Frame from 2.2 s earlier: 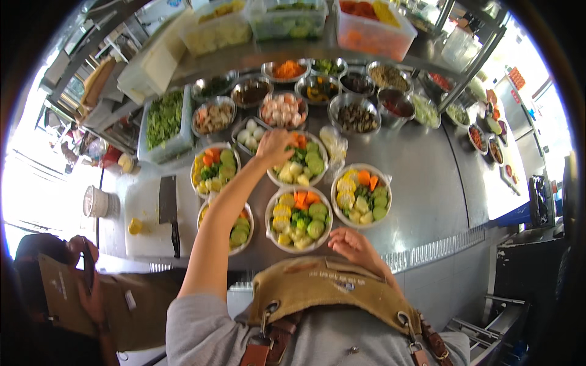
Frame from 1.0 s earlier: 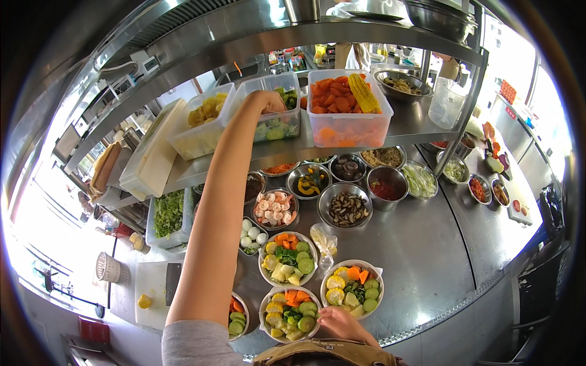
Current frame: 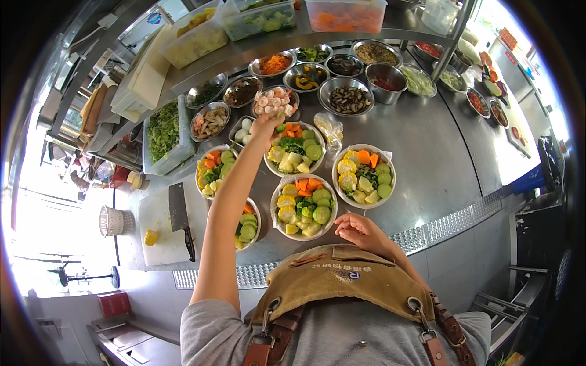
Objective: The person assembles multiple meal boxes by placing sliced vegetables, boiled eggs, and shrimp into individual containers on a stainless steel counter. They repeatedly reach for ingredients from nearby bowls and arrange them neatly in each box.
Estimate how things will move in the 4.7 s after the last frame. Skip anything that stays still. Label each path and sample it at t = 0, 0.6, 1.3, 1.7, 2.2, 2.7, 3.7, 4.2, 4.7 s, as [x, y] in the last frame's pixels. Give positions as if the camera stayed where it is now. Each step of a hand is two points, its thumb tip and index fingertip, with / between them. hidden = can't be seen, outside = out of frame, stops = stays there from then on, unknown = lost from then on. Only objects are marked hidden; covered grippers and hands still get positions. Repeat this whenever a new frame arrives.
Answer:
broccoli floret: [279, 120] [290, 149] [288, 146] [290, 147] hidden hidden hidden hidden [291, 133]
left hand: [285, 117]/[280, 110] [292, 151]/[292, 144] [283, 153]/[286, 146] [281, 154]/[284, 144] [295, 148]/[299, 140] [300, 152]/[300, 146] [306, 158]/[306, 151] [305, 164]/[307, 159] [291, 239]/[294, 229]

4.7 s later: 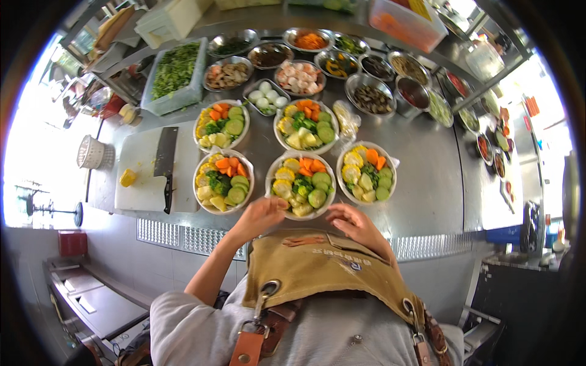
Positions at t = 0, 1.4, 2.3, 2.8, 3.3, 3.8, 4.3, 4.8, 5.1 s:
left hand: [281, 214]/[285, 205] [220, 269]/[218, 264] [262, 290]/[257, 285] [281, 296]/[279, 292] [263, 281]/[264, 279] [261, 286]/[263, 290] [229, 221]/[240, 210] [286, 230]/[293, 225] [289, 222]/[297, 220]
right hand: [335, 224]/[328, 211] [259, 114]/[254, 101] [245, 186]/[240, 194] [244, 191]/[243, 198] [248, 199]/[250, 209] [249, 211]/[249, 217] [246, 215]/[248, 221] [236, 219]/[237, 222] [263, 236]/[253, 236]

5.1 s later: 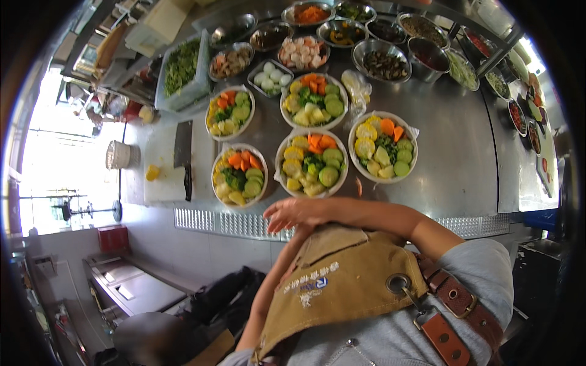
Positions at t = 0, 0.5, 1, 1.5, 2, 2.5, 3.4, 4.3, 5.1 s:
brown shiitake mushroom cap: hidden hidden hidden hidden hidden hidden [385, 38] [325, 89] [326, 88]
left hand: [307, 202]/[315, 199] [255, 201]/[243, 211] [233, 190]/[222, 191] [217, 197]/[223, 194] [208, 203]/[220, 204] [206, 202]/[217, 206] [207, 196]/[216, 203] [211, 195]/[224, 197] [210, 199]/[221, 201]
right hand: [273, 218]/[266, 218] [352, 178]/[335, 180] [339, 170]/[333, 153] [392, 64]/[392, 62] [390, 36]/[395, 27] [396, 43]/[398, 32] [385, 37]/[389, 36] [338, 99]/[331, 92] [342, 49]/[352, 49]

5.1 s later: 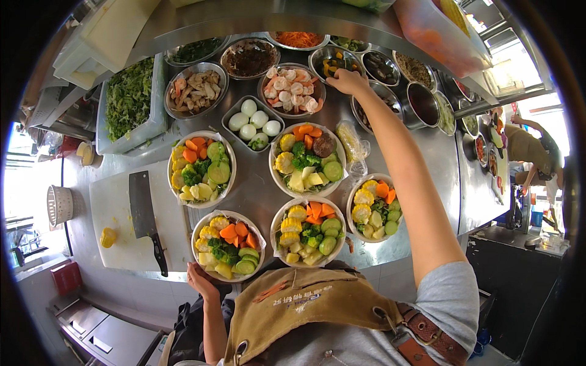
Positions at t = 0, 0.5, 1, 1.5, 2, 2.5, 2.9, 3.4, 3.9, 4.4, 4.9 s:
dark shiitake mushroom cap: hidden hidden [329, 230] [319, 222] [322, 227] stops
left hand: [186, 263]/[198, 264] [184, 261]/[197, 260] [185, 255]/[196, 253] [186, 253]/[196, 251] [184, 259]/[195, 257] [180, 270]/[193, 266] [179, 268]/[190, 263] [181, 257]/[191, 254] [184, 255]/[193, 253] [192, 258]/[202, 260] [197, 262]/[204, 264]
right hand: [328, 80]/[337, 81] [332, 83]/[338, 80] [330, 215]/[321, 221] [322, 219]/[324, 212] [380, 121]/[381, 115] [372, 78]/[378, 71] [385, 73]/[386, 69] [379, 197]/[380, 189] [377, 186]/[379, 178] [396, 54]/[397, 38] outside

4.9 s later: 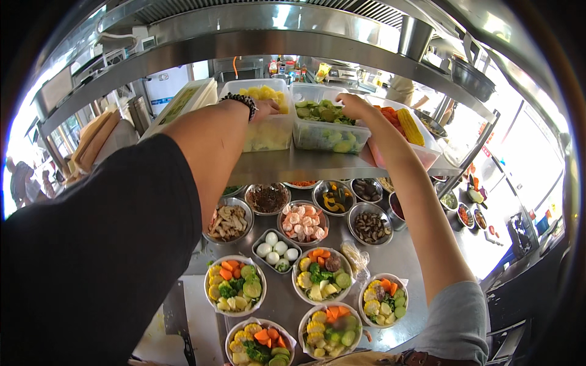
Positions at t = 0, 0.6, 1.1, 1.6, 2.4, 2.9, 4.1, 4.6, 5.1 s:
broccoli floret: hidden hidden hidden [337, 111] [399, 290] [385, 290] [392, 295] stops
right hand: [341, 110]/[336, 101] [337, 117]/[337, 118] [336, 128]/[324, 121] [338, 115]/[331, 106] [398, 292]/[393, 284] [383, 292]/[383, 288] [394, 292]/[395, 284] [392, 298]/[392, 291] [392, 288]/[393, 286]

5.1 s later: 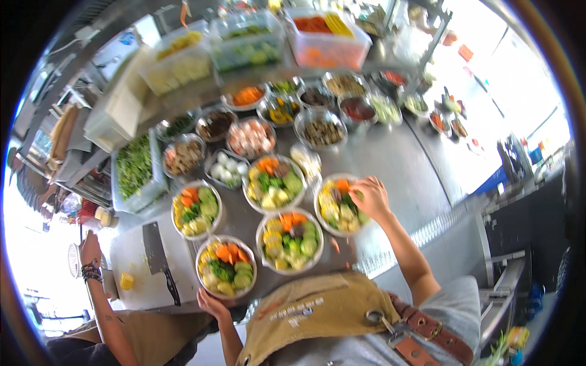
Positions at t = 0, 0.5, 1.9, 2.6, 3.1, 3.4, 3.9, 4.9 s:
broccoli floret: hidden hidden hidden [347, 188] [347, 205] [352, 200] [349, 203] hidden
left hand: [198, 289]/[204, 286] [205, 294]/[212, 294] [207, 295]/[213, 296] [198, 290]/[205, 289] stops
right hand: [353, 192]/[354, 190] [284, 32]/[280, 24] [266, 46]/[263, 42] [348, 187]/[349, 179] [346, 207]/[344, 201] [352, 204]/[350, 194] [352, 209]/[353, 203] [335, 201]/[335, 195]

